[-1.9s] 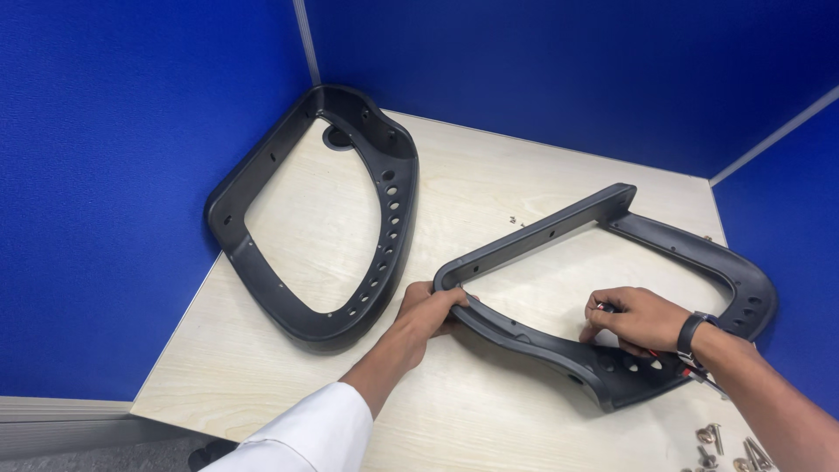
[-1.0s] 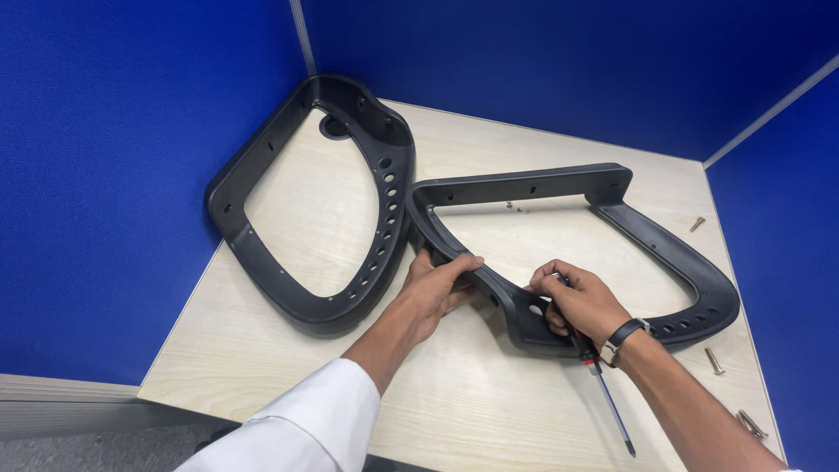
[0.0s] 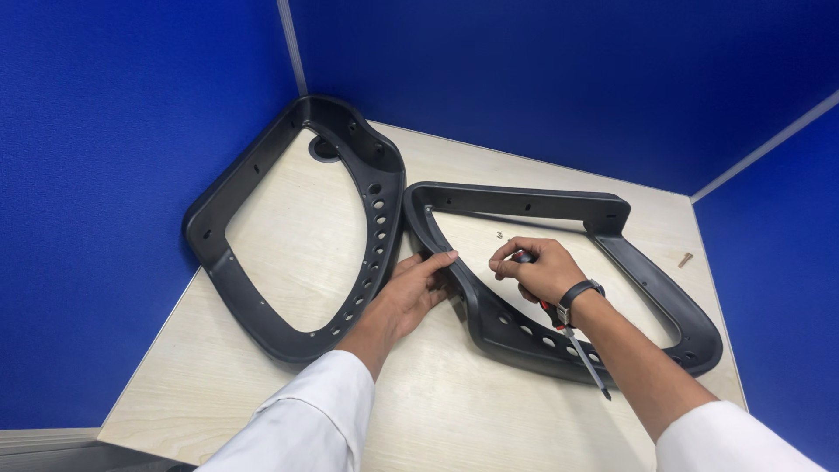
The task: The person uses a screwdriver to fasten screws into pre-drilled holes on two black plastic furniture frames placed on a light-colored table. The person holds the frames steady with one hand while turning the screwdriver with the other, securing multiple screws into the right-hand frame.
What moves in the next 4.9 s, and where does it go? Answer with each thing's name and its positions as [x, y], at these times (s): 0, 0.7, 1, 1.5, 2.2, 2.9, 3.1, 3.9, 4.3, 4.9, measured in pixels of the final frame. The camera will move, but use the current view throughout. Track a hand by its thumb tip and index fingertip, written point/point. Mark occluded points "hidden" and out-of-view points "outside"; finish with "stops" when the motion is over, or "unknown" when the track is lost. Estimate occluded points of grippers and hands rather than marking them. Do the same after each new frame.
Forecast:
black and red screwdriver: [562, 326] [476, 245] [474, 248] [474, 248] [509, 285] [514, 286] [522, 292] [466, 174] [453, 184] [454, 185]
small metal screw: [492, 267] [451, 247] stops
right hand: [492, 267]/[492, 268] [459, 250]/[456, 246] [460, 253]/[457, 247] [460, 251]/[457, 247] [459, 247]/[458, 249] [458, 249]/[461, 251] [460, 249]/[464, 251] [461, 157]/[462, 102] [445, 179]/[439, 130] [444, 180]/[440, 135]

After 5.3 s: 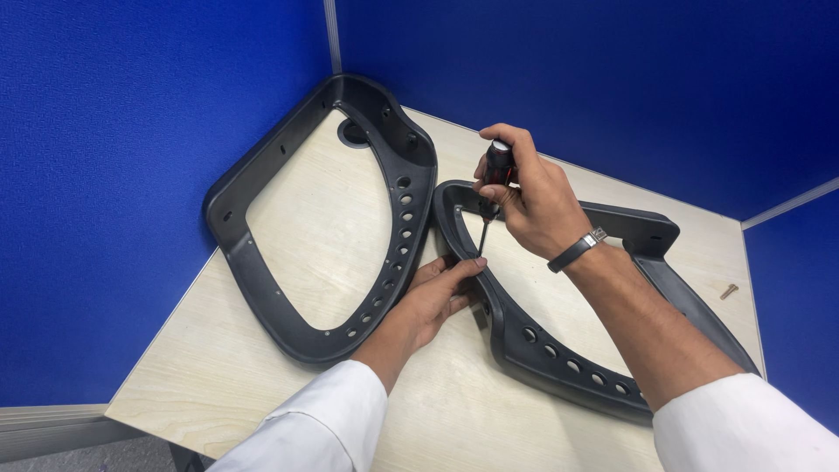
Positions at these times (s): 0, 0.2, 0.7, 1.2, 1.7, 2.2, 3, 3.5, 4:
black and red screwdriver: [492, 194] [492, 196] [498, 194] [500, 200] [498, 203] [495, 201] [503, 201] stops
right hand: [483, 188]/[482, 138] [482, 191]/[482, 141] [504, 190]/[488, 131] [505, 193]/[489, 136] [500, 194]/[489, 133] [494, 185]/[489, 137] [507, 179]/[505, 127] stops

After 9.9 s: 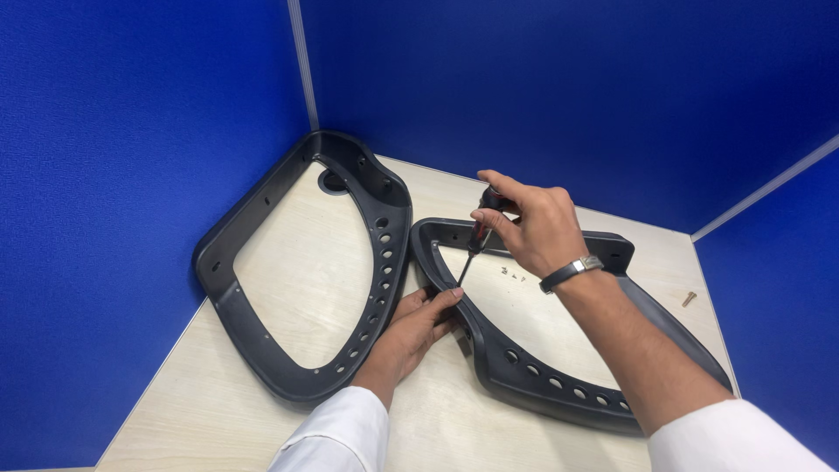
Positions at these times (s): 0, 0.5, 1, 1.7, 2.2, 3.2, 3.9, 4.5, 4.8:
right hand: [477, 215]/[481, 175] [472, 219]/[462, 180] [479, 211]/[482, 171] [475, 213]/[474, 169] [471, 214]/[482, 171] [468, 214]/[463, 172] [466, 211]/[459, 169] [468, 211]/[465, 176] [464, 221]/[464, 176]

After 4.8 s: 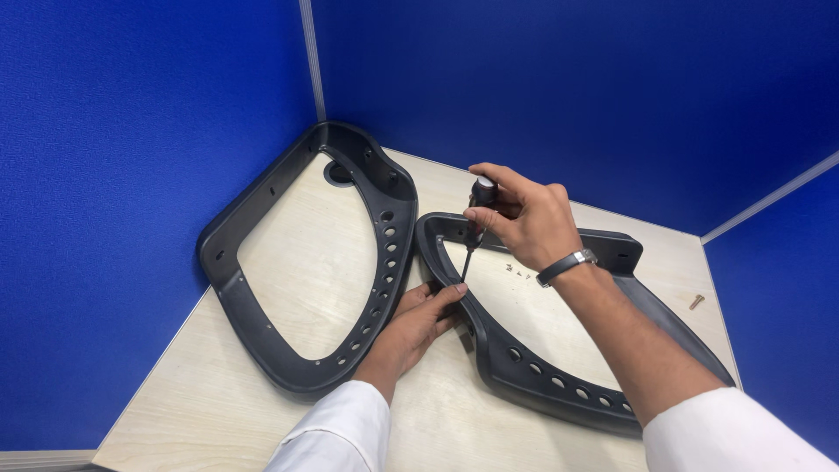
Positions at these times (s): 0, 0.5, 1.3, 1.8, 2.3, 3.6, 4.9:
right hand: [470, 218]/[471, 171] [477, 205]/[479, 183] [481, 215]/[483, 179] [465, 224]/[455, 191] [463, 225]/[449, 191] [458, 213]/[452, 176] [470, 208]/[464, 174]

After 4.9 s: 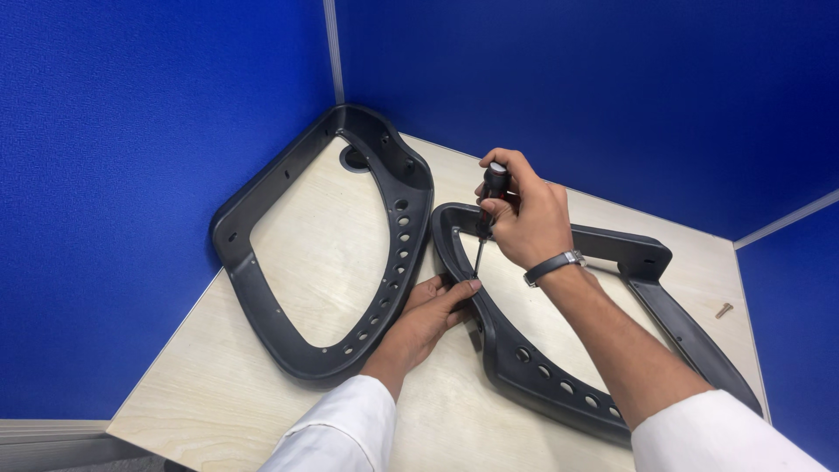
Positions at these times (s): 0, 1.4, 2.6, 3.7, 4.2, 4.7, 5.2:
black and red screwdriver: [486, 216] [481, 222] [487, 220] [617, 233] [570, 269] [561, 271] [572, 288]
small metal screw: [544, 275] [544, 275] [544, 275] [544, 275] [544, 275] [541, 276] [549, 307]
right hand: [488, 200]/[484, 165] [474, 210]/[455, 166] [482, 207]/[479, 173] [639, 171]/[638, 157] [546, 280]/[554, 272] [540, 281]/[545, 274] [549, 302]/[552, 299]

